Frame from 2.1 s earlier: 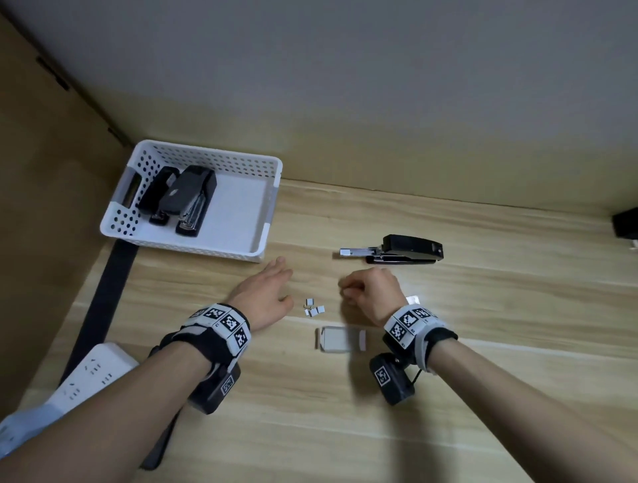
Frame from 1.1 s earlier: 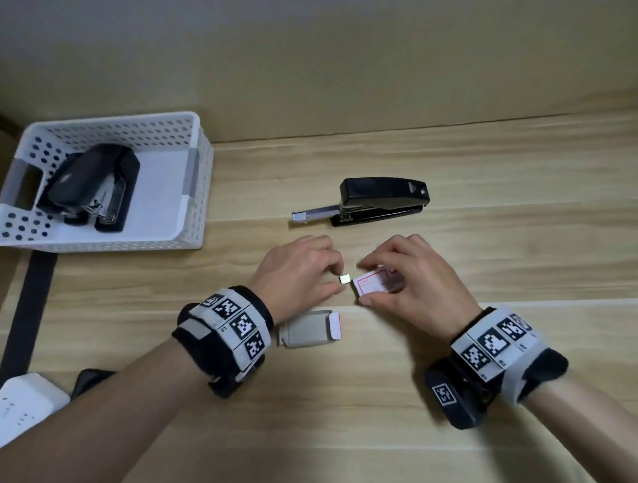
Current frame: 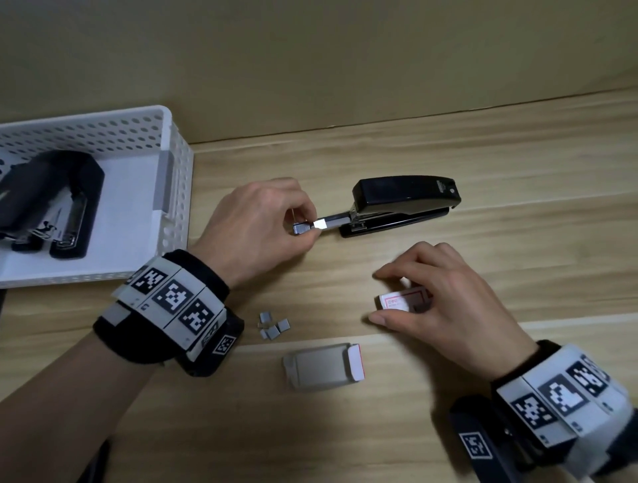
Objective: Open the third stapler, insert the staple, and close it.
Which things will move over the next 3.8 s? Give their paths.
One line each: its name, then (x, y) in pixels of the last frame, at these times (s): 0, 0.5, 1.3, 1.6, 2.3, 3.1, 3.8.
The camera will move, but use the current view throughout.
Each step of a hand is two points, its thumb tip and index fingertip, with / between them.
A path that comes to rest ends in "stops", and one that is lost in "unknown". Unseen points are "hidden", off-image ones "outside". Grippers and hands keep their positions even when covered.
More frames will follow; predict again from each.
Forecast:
red and white staple box sleeve: (403, 302) (403, 300) (404, 300) (406, 303) (409, 316) stops
short strip of staples: (265, 318) (265, 318) (265, 318) (265, 318) (265, 318) (265, 318) (323, 295)
left hand: (318, 230)/(312, 227) (320, 228)/(315, 222) (323, 230)/(318, 220) (320, 236)/(320, 213) (327, 226)/(328, 218) (271, 325)/(264, 303) (330, 304)/(322, 286)
right hand: (372, 324)/(374, 281) (370, 322)/(374, 280) (368, 319)/(373, 278) (368, 320)/(373, 278) (352, 295)/(362, 269) (277, 339)/(272, 305) (333, 294)/(345, 286)

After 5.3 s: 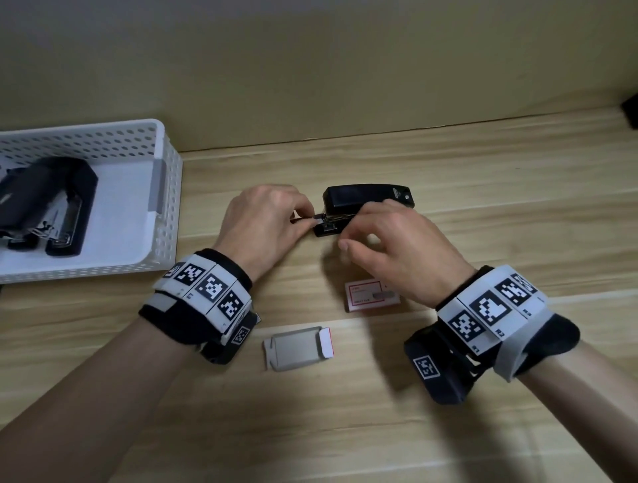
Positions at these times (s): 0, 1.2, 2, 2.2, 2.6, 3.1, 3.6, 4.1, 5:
slim black stapler: (363, 202) (363, 202) (363, 202) (363, 202) (358, 205) (355, 210) (358, 208) (359, 209) (372, 214)
left hand: (320, 221)/(311, 220) (227, 278)/(232, 265) (222, 310)/(226, 295) (242, 295)/(247, 284) (273, 239)/(284, 242) (290, 247)/(301, 248) (333, 264)/(344, 268) (322, 264)/(336, 265) (329, 235)/(350, 257)
right hand: (339, 240)/(343, 249) (274, 282)/(276, 270) (269, 293)/(265, 290) (271, 288)/(271, 273) (374, 219)/(367, 178) (367, 216)/(364, 202) (359, 216)/(359, 196) (366, 218)/(364, 192) (410, 231)/(408, 213)

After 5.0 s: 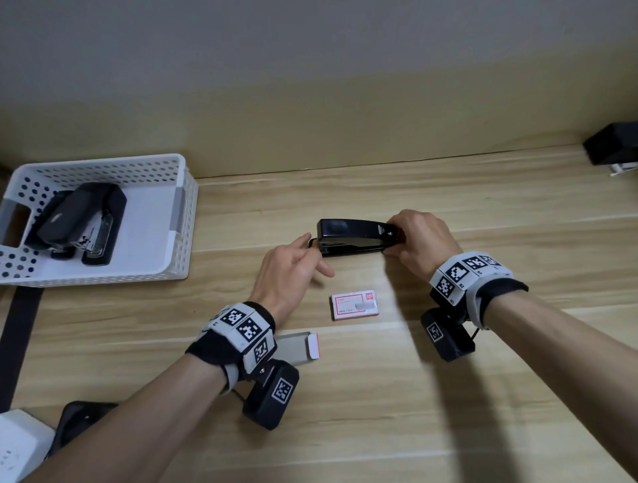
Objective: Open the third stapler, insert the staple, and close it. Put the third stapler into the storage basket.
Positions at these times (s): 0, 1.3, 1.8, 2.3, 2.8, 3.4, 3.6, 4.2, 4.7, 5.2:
slim black stapler: (357, 236) (341, 244) (286, 235) (76, 196) (117, 187) (129, 217) stops
left hand: (317, 253)/(335, 272) (321, 252)/(322, 236) (258, 245)/(251, 232) (57, 198)/(34, 211) (101, 205)/(97, 204) (207, 208)/(219, 195) (285, 257)/(293, 244) (283, 280)/(278, 268) (278, 288)/(287, 284) (342, 306)/(343, 287)
right hand: (391, 251)/(389, 235) (367, 260)/(368, 223) (319, 248)/(329, 206) (229, 238)/(238, 221) (259, 250)/(258, 245) (317, 275)/(312, 269) (325, 278)/(316, 272) (313, 291)/(309, 284) (309, 309)/(314, 284) (361, 316)/(358, 289)

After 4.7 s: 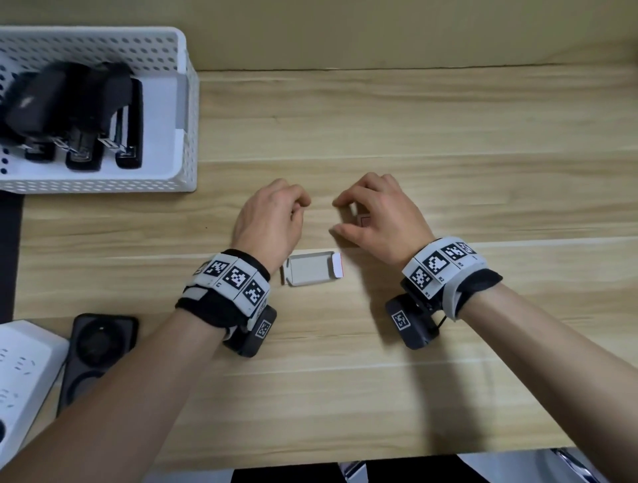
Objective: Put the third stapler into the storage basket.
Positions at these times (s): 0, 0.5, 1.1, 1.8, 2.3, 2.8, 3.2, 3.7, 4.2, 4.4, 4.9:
red and white staple box sleeve: (363, 219) (391, 221) (302, 209) (205, 236) (205, 236) (205, 236) (205, 236) (205, 236) (246, 238) (252, 240) (259, 242)
grey cardboard inner tray of staple box: (312, 268) (312, 268) (312, 268) (312, 268) (312, 268) (312, 268) (303, 267) (311, 252) (288, 227) (292, 230) (297, 236)
bunch of small staple pieces: (272, 228) (272, 228) (266, 233) (260, 238) (268, 238) (312, 265) (309, 268) (311, 254) (284, 229) (286, 233) (291, 240)
left hand: (300, 205)/(308, 203) (370, 226)/(371, 207) (293, 224)/(292, 199) (261, 249)/(261, 221) (268, 243)/(277, 239) (312, 271)/(317, 258) (288, 275)/(288, 252) (260, 265)/(259, 235) (240, 253)/(242, 231) (245, 254)/(251, 233) (246, 255)/(258, 239)
right hand: (334, 228)/(338, 203) (387, 237)/(386, 210) (352, 237)/(355, 209) (281, 232)/(274, 226) (317, 235)/(313, 235) (350, 251)/(345, 254) (324, 272)/(326, 260) (326, 263)/(320, 242) (298, 241)/(293, 220) (300, 245)/(290, 226) (305, 248)/(294, 230)

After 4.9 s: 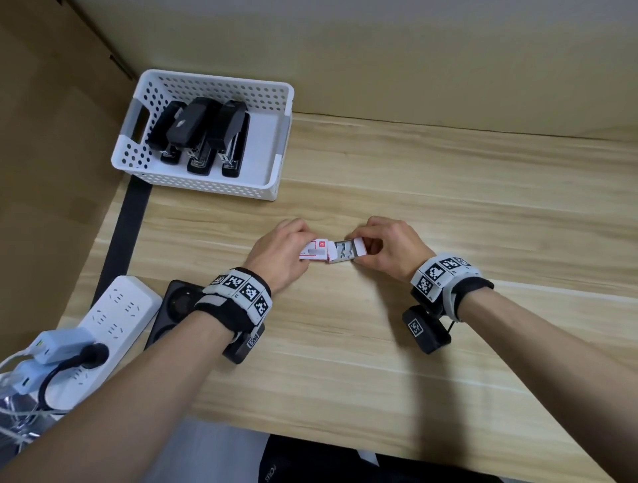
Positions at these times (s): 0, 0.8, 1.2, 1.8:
red and white staple box sleeve: (313, 250) (329, 255) (322, 242) (269, 179)
left hand: (306, 256)/(317, 245) (321, 264)/(324, 259) (312, 250)/(314, 243) (238, 170)/(255, 167)
right hand: (355, 259)/(348, 243) (351, 264)/(339, 247) (331, 251)/(330, 226) (321, 188)/(312, 181)

